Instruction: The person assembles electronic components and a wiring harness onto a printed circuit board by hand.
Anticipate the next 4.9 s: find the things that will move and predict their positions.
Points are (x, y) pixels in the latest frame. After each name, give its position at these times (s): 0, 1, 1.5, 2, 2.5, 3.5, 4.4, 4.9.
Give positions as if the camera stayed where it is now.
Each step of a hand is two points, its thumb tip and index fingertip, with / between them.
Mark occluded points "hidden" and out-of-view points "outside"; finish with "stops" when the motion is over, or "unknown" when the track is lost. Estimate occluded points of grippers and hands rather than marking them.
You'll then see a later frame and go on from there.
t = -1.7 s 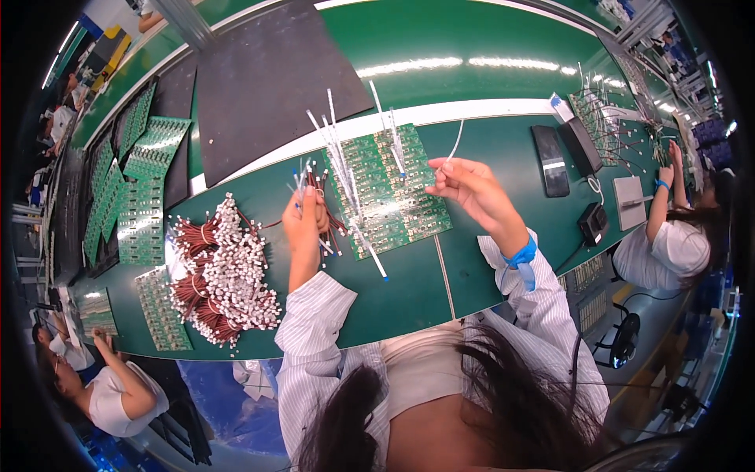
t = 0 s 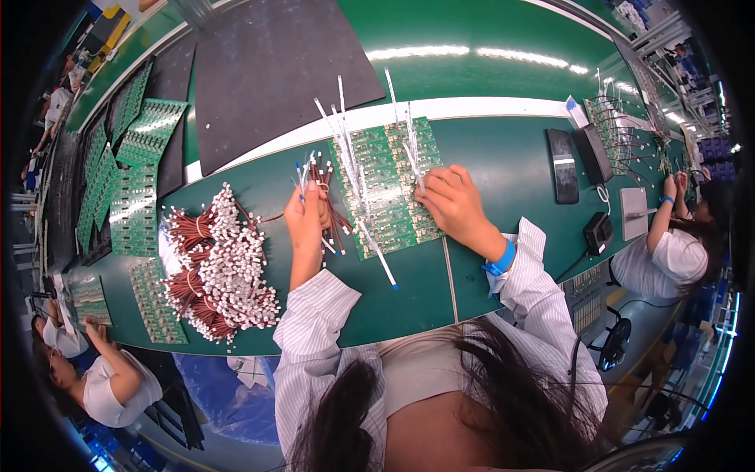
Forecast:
bunch of white ribbon cables with blue tips: (304, 189) (332, 201) (354, 212) (355, 211) (331, 199) stops
white ribbon cable with blue tip: hidden hidden hidden (371, 205) (495, 146) (442, 172) stops
left hand: (310, 180)/(322, 196) (339, 199)/(356, 221) (367, 213)/(376, 231) (363, 212)/(372, 219) (342, 202)/(354, 213) stops
right hand: (423, 200)/(421, 194) (422, 198)/(416, 187) (371, 201)/(357, 185) (388, 206)/(387, 210) (479, 167)/(476, 163) (431, 206)/(432, 202) stops

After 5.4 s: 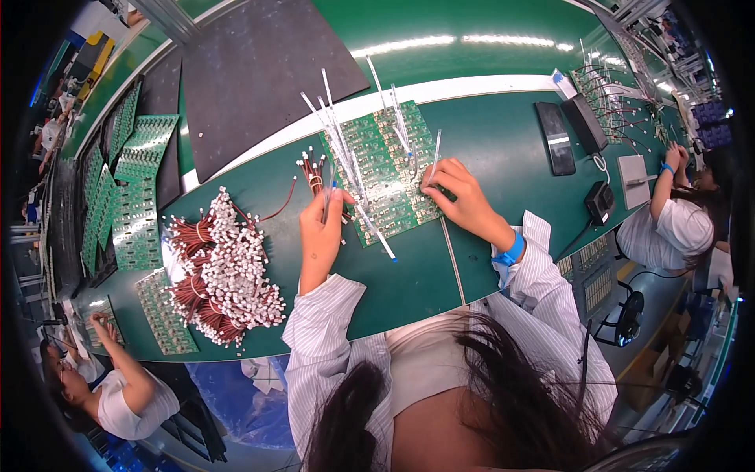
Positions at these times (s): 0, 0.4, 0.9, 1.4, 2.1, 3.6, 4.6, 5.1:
white ribbon cable with blue tip: (436, 157) (435, 158) (425, 158) (437, 164) (432, 176) (432, 187) (421, 184) (429, 183)

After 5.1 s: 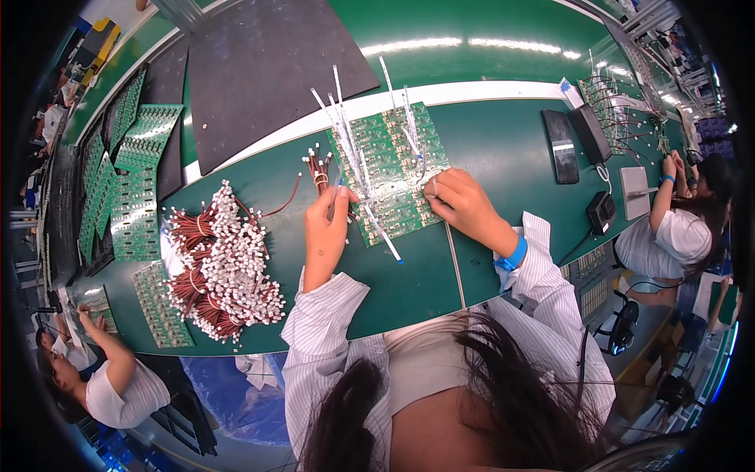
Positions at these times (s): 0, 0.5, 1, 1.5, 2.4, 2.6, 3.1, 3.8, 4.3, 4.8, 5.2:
bunch of white ribbon cables with blue tips: (335, 196) (334, 196) (332, 194) (332, 193) (330, 191) (331, 191) (331, 192) (331, 195) (331, 191) (326, 185) (316, 176)
white ribbon cable with blue tip: (434, 185) (427, 189) (431, 178) (430, 175) (431, 151) (428, 151) (433, 160) (436, 200) (441, 206) (424, 159) (436, 216)
left hand: (344, 190)/(354, 201) (344, 192)/(353, 202) (341, 190)/(351, 202) (341, 188)/(351, 201) (340, 184)/(352, 199) (340, 184)/(351, 199) (341, 186)/(352, 201) (342, 189)/(352, 203) (340, 187)/(353, 201) (335, 182)/(350, 197) (323, 175)/(345, 190)
right hand: (434, 199)/(434, 194) (431, 197)/(431, 192) (433, 199)/(430, 191) (430, 197)/(432, 192) (428, 186)/(431, 185) (427, 186)/(431, 185) (430, 195)/(432, 191) (432, 199)/(429, 193) (432, 201)/(426, 191) (425, 193)/(425, 187) (424, 224)/(420, 188)

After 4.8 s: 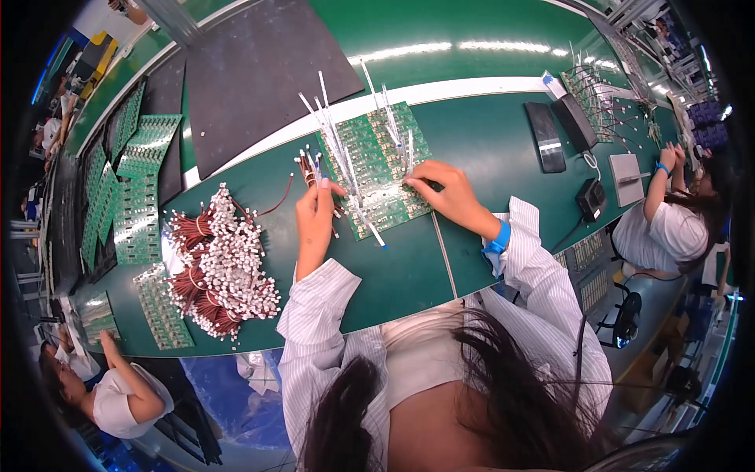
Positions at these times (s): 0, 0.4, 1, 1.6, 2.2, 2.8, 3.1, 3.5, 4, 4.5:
bunch of white ribbon cables with blue tips: (317, 184) (308, 176) (371, 195) (335, 192) (266, 188) (284, 185) (287, 182) (290, 183) (290, 183) hidden
white ribbon cable with blue tip: (410, 156) (424, 210) hidden hidden hidden hidden hidden hidden hidden hidden
white ribbon cable with blue tip: hidden hidden hidden (377, 178) (430, 144) (426, 173) (422, 170) (445, 176) (443, 185) (445, 178)
left hand: (326, 181)/(341, 196) (314, 174)/(335, 189) (372, 194)/(385, 223) (345, 196)/(354, 227) (265, 187)/(284, 202) (286, 183)/(308, 196) (291, 183)/(313, 196) stops
right hand: (413, 189)/(413, 183) (413, 219)/(407, 183) (399, 175)/(385, 154) (410, 172)/(393, 175) (445, 138)/(429, 135) (427, 174)/(426, 171) (419, 174)/(417, 171) stops

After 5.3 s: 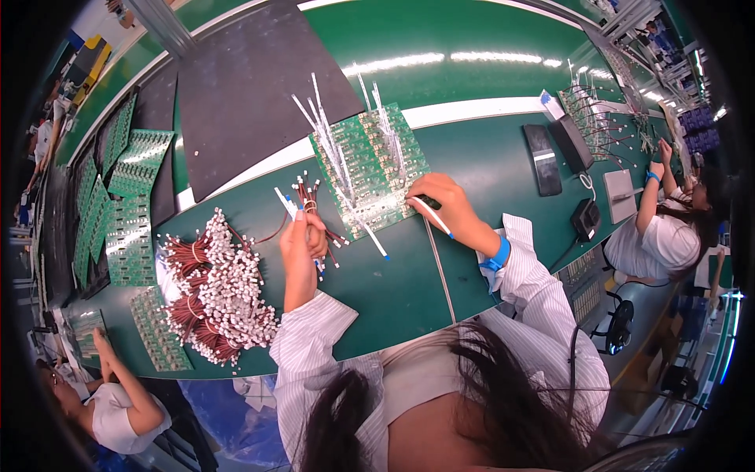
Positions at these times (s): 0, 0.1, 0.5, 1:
bunch of white ribbon cables with blue tips: hidden hidden (312, 213) (359, 241)
right hand: (416, 200)/(414, 197) (416, 201)/(415, 196) (415, 198)/(415, 194) (369, 220)/(365, 207)

